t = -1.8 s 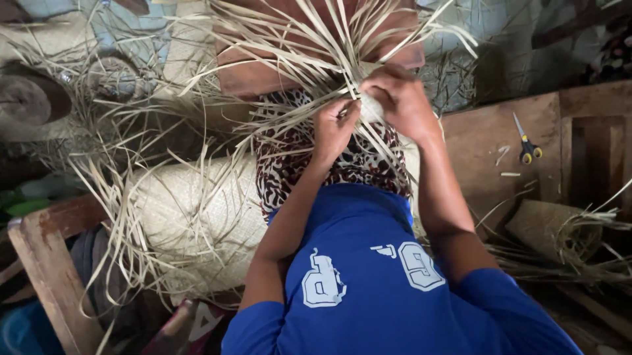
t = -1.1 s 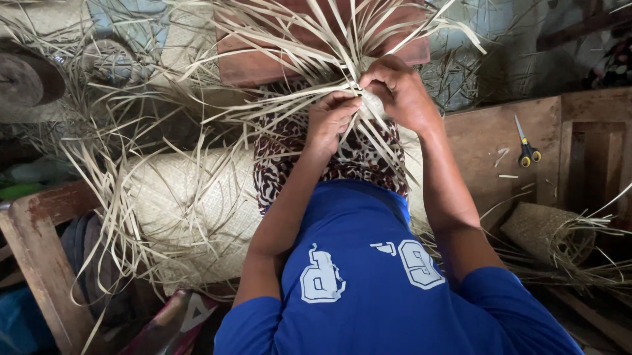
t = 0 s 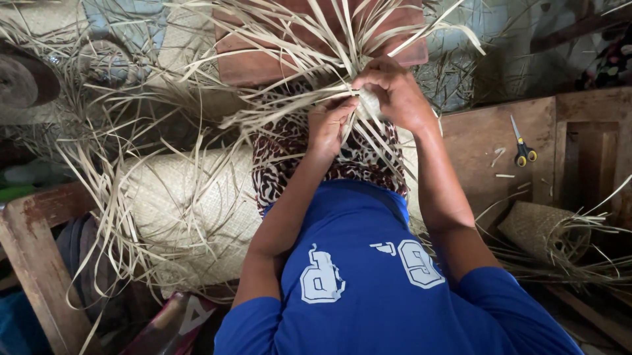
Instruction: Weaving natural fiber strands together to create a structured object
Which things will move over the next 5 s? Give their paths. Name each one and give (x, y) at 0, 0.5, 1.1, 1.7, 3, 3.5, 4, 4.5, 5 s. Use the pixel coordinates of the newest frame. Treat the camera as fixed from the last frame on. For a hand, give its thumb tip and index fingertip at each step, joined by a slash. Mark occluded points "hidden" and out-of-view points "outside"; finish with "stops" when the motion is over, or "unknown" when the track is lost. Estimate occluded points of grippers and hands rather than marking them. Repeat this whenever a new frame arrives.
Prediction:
right hand: (367, 91)/(354, 86) (365, 91)/(349, 81) (360, 92)/(354, 90) (363, 84)/(359, 83) (356, 95)/(354, 92) (370, 101)/(354, 90) (362, 95)/(359, 95) (368, 105)/(358, 103) (369, 96)/(365, 93)

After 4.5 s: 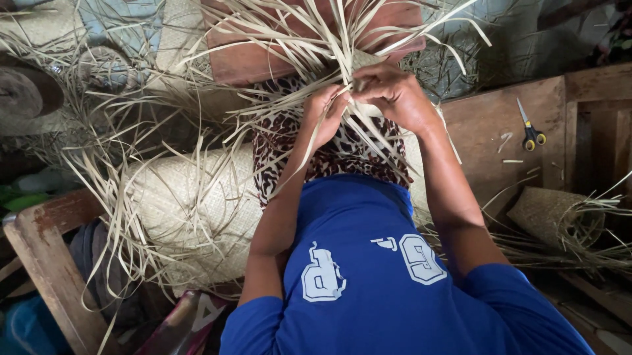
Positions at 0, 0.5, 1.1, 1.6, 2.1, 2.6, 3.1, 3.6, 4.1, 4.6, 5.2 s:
right hand: (362, 97)/(351, 97) (361, 88)/(357, 86) (346, 73)/(349, 79) (365, 94)/(351, 86) (347, 79)/(352, 80) (348, 77)/(347, 75) (361, 106)/(358, 99) (367, 84)/(351, 83) (353, 77)/(347, 71) (346, 67)/(348, 75) (341, 78)/(342, 79)

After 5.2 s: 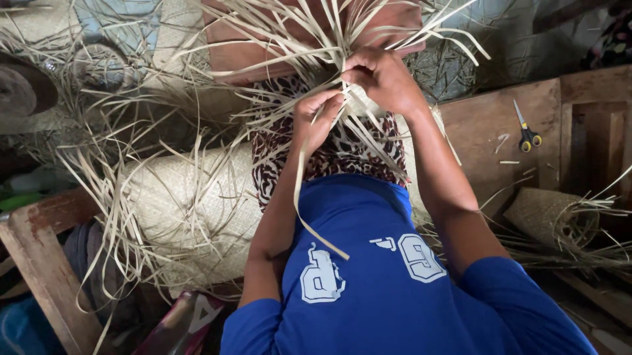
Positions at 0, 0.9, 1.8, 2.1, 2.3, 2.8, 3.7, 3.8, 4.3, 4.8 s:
left hand: (342, 100)/(344, 93) (312, 106)/(319, 89) (344, 100)/(339, 90) (336, 120)/(340, 95) (282, 124)/(269, 55) (330, 105)/(330, 100) (335, 100)/(335, 97) (335, 101)/(335, 98) (337, 102)/(339, 93) (334, 97)/(337, 101)
right hand: (343, 77)/(344, 78) (336, 76)/(336, 74) (341, 83)/(340, 82) (337, 86)/(338, 88) (337, 93)/(331, 92) (343, 93)/(332, 93) (337, 86)/(333, 80) (338, 85)/(334, 79) (343, 85)/(340, 84) (351, 117)/(345, 117)

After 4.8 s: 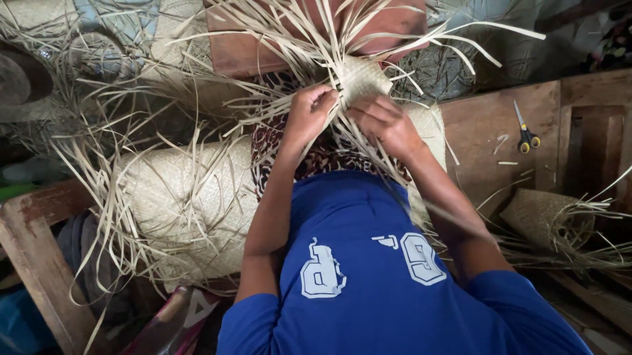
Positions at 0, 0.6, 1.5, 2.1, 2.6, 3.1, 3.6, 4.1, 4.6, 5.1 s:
left hand: (337, 95)/(340, 99) (347, 97)/(346, 101) (339, 97)/(331, 85) (336, 105)/(337, 102) (338, 106)/(340, 93) (337, 101)/(339, 92) (339, 102)/(342, 90) (333, 100)/(339, 96) (339, 97)/(341, 95) (337, 98)/(338, 88)
right hand: (354, 116)/(348, 115) (356, 87)/(351, 88) (345, 127)/(339, 113) (356, 102)/(344, 91) (342, 84)/(337, 89) (346, 83)/(336, 86) (352, 85)/(337, 87) (342, 97)/(341, 99) (345, 77)/(333, 82) (334, 82)/(335, 80)

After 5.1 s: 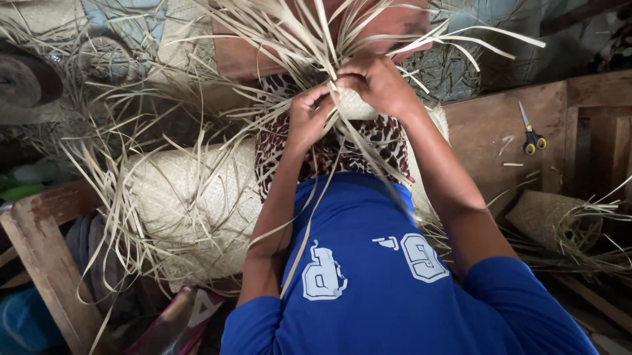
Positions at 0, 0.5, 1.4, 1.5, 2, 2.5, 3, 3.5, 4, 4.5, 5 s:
left hand: (339, 99)/(341, 90) (333, 98)/(337, 94) (350, 96)/(348, 98) (350, 96)/(350, 99) (342, 99)/(337, 90) (347, 98)/(339, 86) (349, 100)/(346, 92) (339, 97)/(347, 106) (337, 107)/(335, 116) (334, 104)/(337, 105) (336, 113)/(344, 106)
right hand: (336, 84)/(337, 82) (349, 98)/(348, 95) (346, 108)/(342, 100) (340, 98)/(332, 92) (354, 87)/(335, 81) (349, 90)/(345, 90) (361, 68)/(365, 10) (370, 107)/(356, 91) (356, 106)/(343, 98) (343, 87)/(340, 85) (362, 91)/(341, 96)

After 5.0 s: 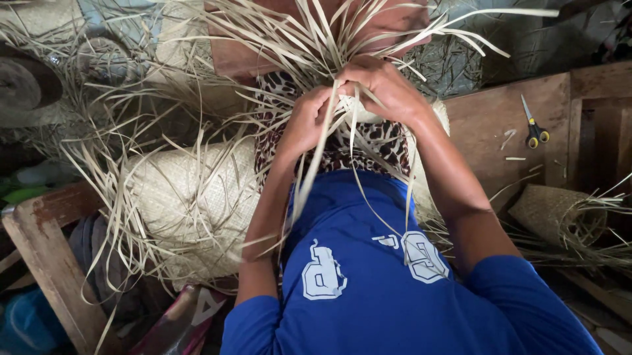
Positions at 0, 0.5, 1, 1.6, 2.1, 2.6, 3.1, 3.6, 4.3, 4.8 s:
left hand: (334, 109)/(342, 101) (323, 107)/(336, 98) (336, 105)/(343, 93) (336, 105)/(338, 105) (333, 108)/(339, 109) (342, 109)/(348, 105) (339, 104)/(345, 102) (344, 98)/(346, 92) (342, 102)/(346, 96) (340, 102)/(345, 101)
right hand: (360, 86)/(339, 91) (352, 87)/(336, 87) (335, 87)/(338, 87) (338, 85)/(337, 82) (360, 99)/(341, 90) (337, 100)/(340, 95) (350, 124)/(348, 120) (360, 104)/(359, 90) (346, 81)/(344, 83) (354, 100)/(356, 101)

